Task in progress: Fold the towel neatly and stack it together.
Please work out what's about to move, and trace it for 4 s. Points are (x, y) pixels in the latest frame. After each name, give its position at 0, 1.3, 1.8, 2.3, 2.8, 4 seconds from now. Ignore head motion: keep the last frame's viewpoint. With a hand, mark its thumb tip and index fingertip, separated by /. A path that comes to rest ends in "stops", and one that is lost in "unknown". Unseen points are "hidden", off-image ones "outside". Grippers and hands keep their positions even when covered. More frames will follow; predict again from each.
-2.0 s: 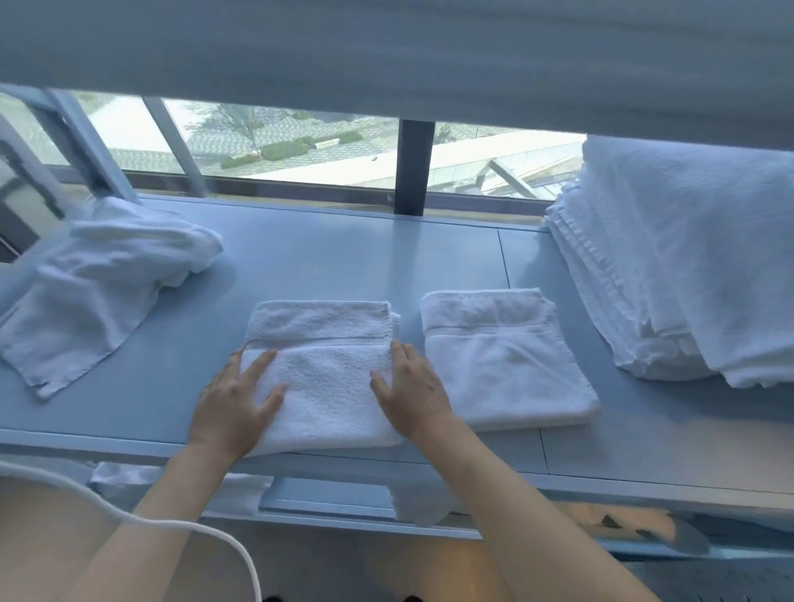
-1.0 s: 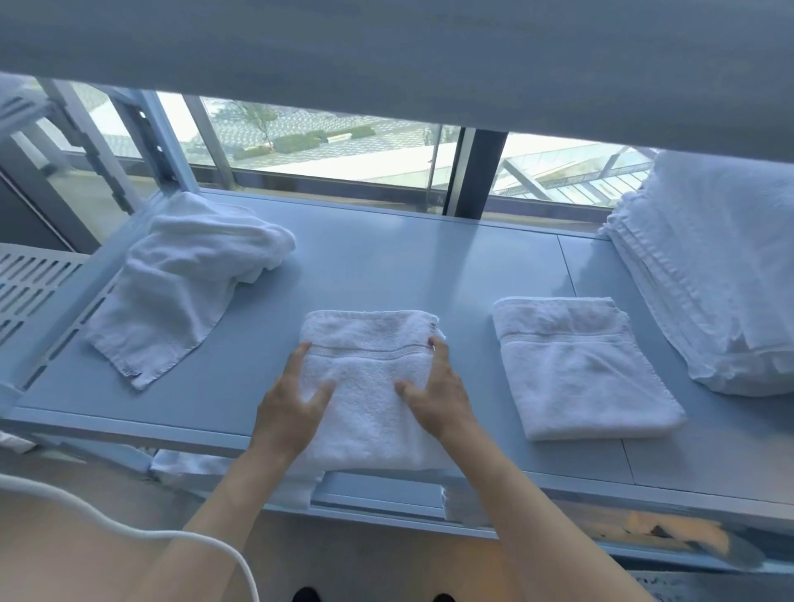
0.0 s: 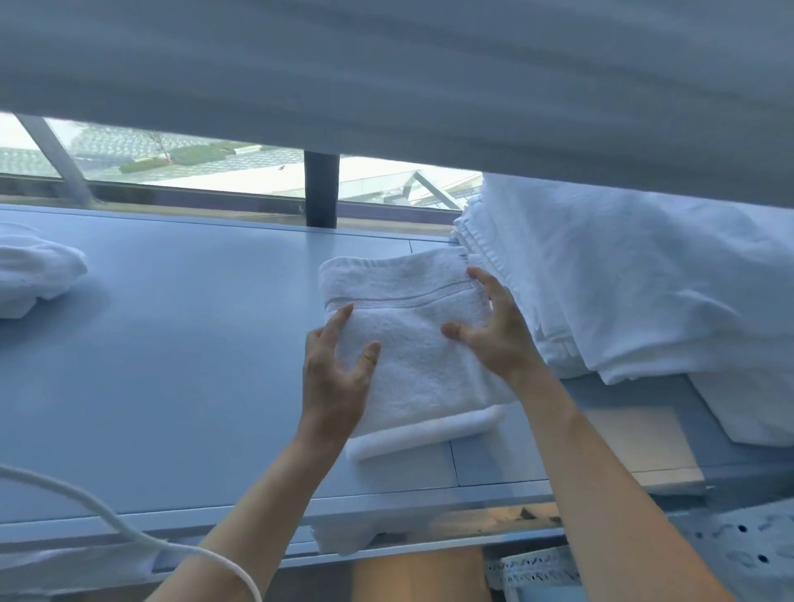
folded white terry towel: (412, 341) (445, 354) (487, 346) stops
white towel with small label: (31, 271) (31, 271) (31, 271) (31, 271) outside (251, 360)
left hand: (373, 347)/(349, 309) (431, 356)/(411, 322) (262, 336)/(246, 298) outside outside (177, 451)/(212, 397)
right hand: (442, 328)/(467, 272) (463, 347)/(470, 319) (303, 326)/(312, 293) outside outside (278, 357)/(309, 324)

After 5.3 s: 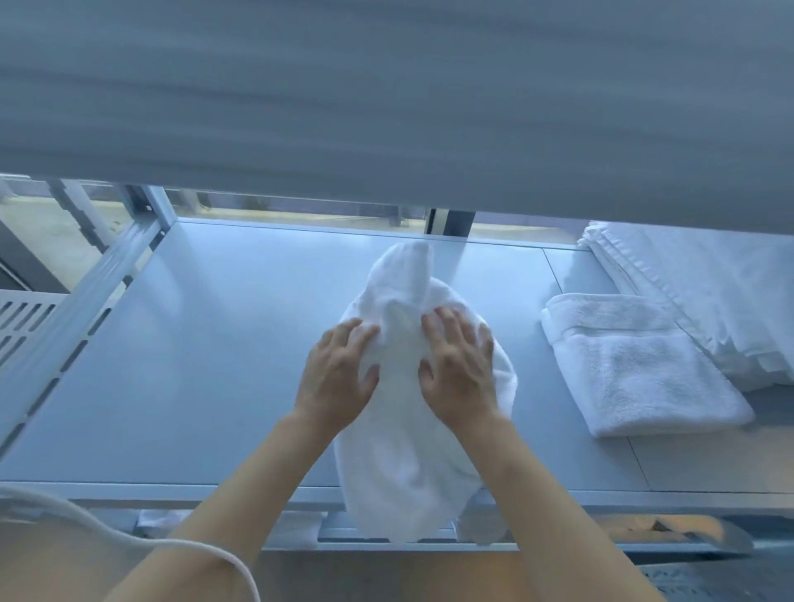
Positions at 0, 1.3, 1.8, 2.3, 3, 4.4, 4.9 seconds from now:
white towel with small label: (409, 391) (403, 475) (439, 502) (428, 464) (430, 484) (423, 455) (407, 420)
left hand: (372, 365)/(370, 327) (345, 469)/(349, 432) (371, 533)/(359, 494) (355, 428)/(331, 393) (360, 477)/(336, 429) (384, 473)/(361, 424) (375, 363)/(360, 331)
right hand: (431, 360)/(427, 319) (475, 480)/(479, 438) (529, 509)/(522, 471) (504, 444)/(512, 400) (518, 485)/(528, 436) (483, 466)/(487, 420) (458, 366)/(464, 334)

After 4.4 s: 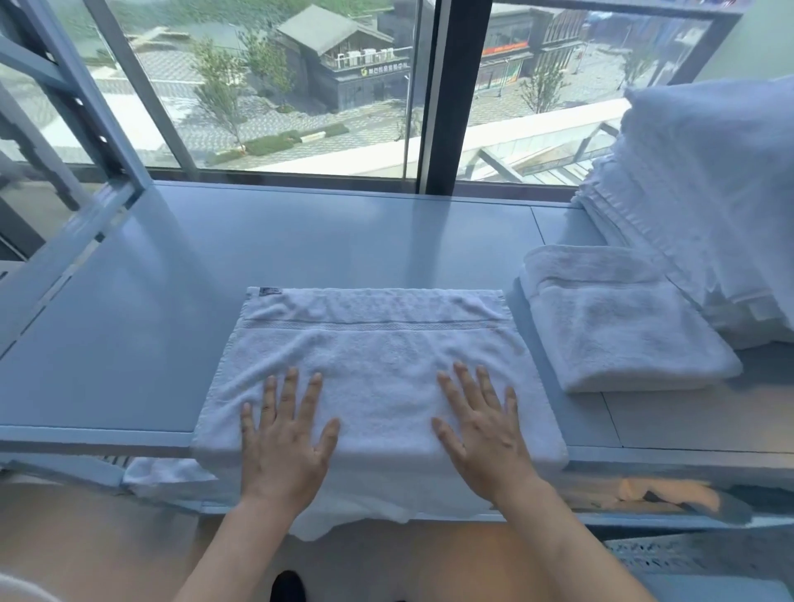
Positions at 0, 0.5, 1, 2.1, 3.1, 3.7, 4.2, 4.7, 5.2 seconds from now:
white towel with small label: (382, 407) (376, 375) (366, 371) (374, 360) (379, 362) (377, 368) (374, 382) (299, 520) outside
left hand: (332, 420)/(313, 372) (338, 317)/(325, 286) (335, 407)/(326, 367) (343, 357)/(328, 321) (360, 425)/(357, 381) (296, 445)/(286, 393) (243, 444)/(269, 417) (88, 580)/(90, 564) outside
right hand: (440, 416)/(448, 370) (424, 320)/(433, 288) (429, 309)/(436, 283) (453, 348)/(460, 312) (404, 396)/(401, 355) (464, 459)/(465, 394) (478, 455)/(469, 408) (553, 555)/(520, 539) outside

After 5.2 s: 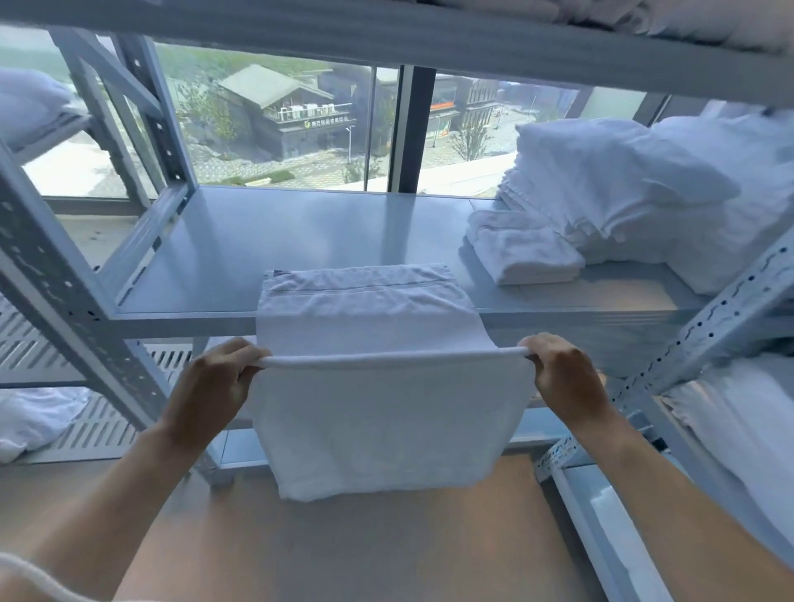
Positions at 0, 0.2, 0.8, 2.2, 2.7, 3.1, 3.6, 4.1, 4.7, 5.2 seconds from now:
white towel with small label: (387, 366) (431, 383) (522, 451) (373, 313) (372, 318) (368, 302) (368, 295) (370, 282) (372, 275) (369, 272)
left hand: (254, 367)/(265, 358) (301, 377)/(311, 368) (387, 370)/(398, 365) (275, 278)/(287, 275) (275, 291)/(282, 276) (330, 299)/(332, 284) (349, 274)/(339, 258) (352, 258)/(341, 244) (335, 293)/(324, 281) (334, 256)/(325, 242)
right hand: (534, 359)/(522, 355) (586, 386)/(565, 375) (656, 385)/(641, 376) (464, 278)/(455, 272) (395, 289)/(388, 272) (384, 300)/(381, 279) (382, 266)/(378, 251) (400, 278)/(401, 260) (419, 287)/(420, 269) (409, 250)/(411, 237)

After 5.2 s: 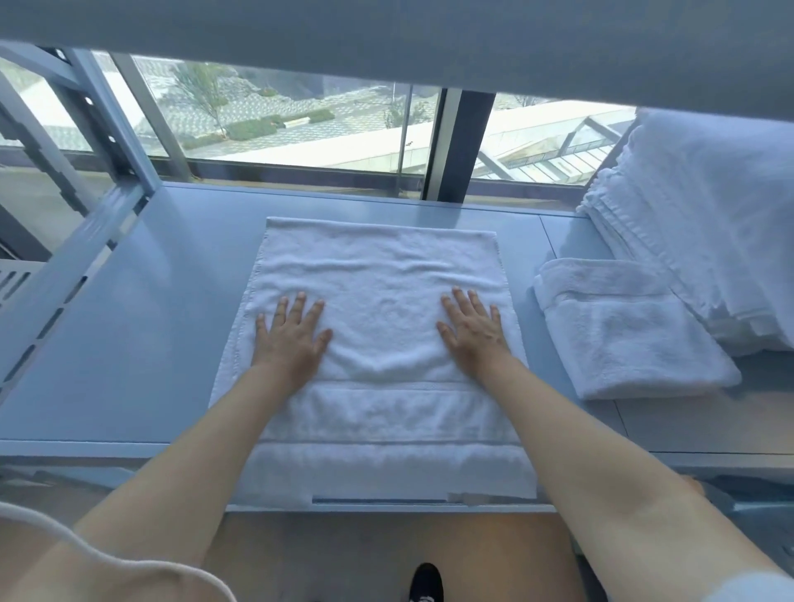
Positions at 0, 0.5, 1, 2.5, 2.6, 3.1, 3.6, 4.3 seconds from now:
white towel with small label: (378, 354) (376, 346) (381, 314) (385, 314) (384, 311) (380, 327) (380, 321) (380, 319)
left hand: (326, 329)/(316, 300) (379, 442)/(379, 394) (388, 383)/(387, 345) (257, 377)/(280, 357) (256, 358)/(275, 343) (225, 408)/(249, 389) (203, 432)/(239, 402) (307, 353)/(299, 322)
right hand: (443, 322)/(448, 295) (399, 427)/(399, 384) (400, 384)/(400, 338) (499, 374)/(490, 352) (506, 360)/(490, 345) (510, 422)/(487, 402) (551, 441)/(510, 401) (447, 344)/(455, 312)

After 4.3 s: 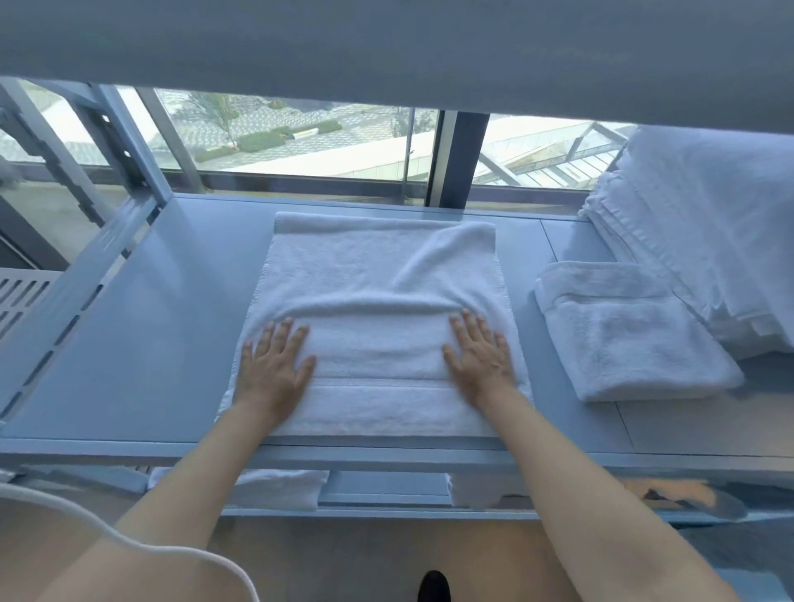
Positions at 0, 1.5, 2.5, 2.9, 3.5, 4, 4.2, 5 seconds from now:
white towel with small label: (381, 323) (382, 371) (382, 382) (364, 404) (367, 397) (373, 407) (375, 412) (355, 470)
left hand: (310, 355)/(302, 326) (367, 345)/(353, 341) (350, 359)/(348, 326) (301, 421)/(302, 375) (313, 400)/(308, 358) (310, 462)/(304, 411) (296, 470)/(295, 414) (223, 471)/(246, 459)
right hand: (447, 346)/(455, 315) (402, 308)/(400, 281) (405, 357)/(418, 321) (393, 413)/(406, 368) (398, 389)/(408, 346) (409, 462)/(413, 406) (464, 480)/(465, 412) (523, 500)/(501, 491)

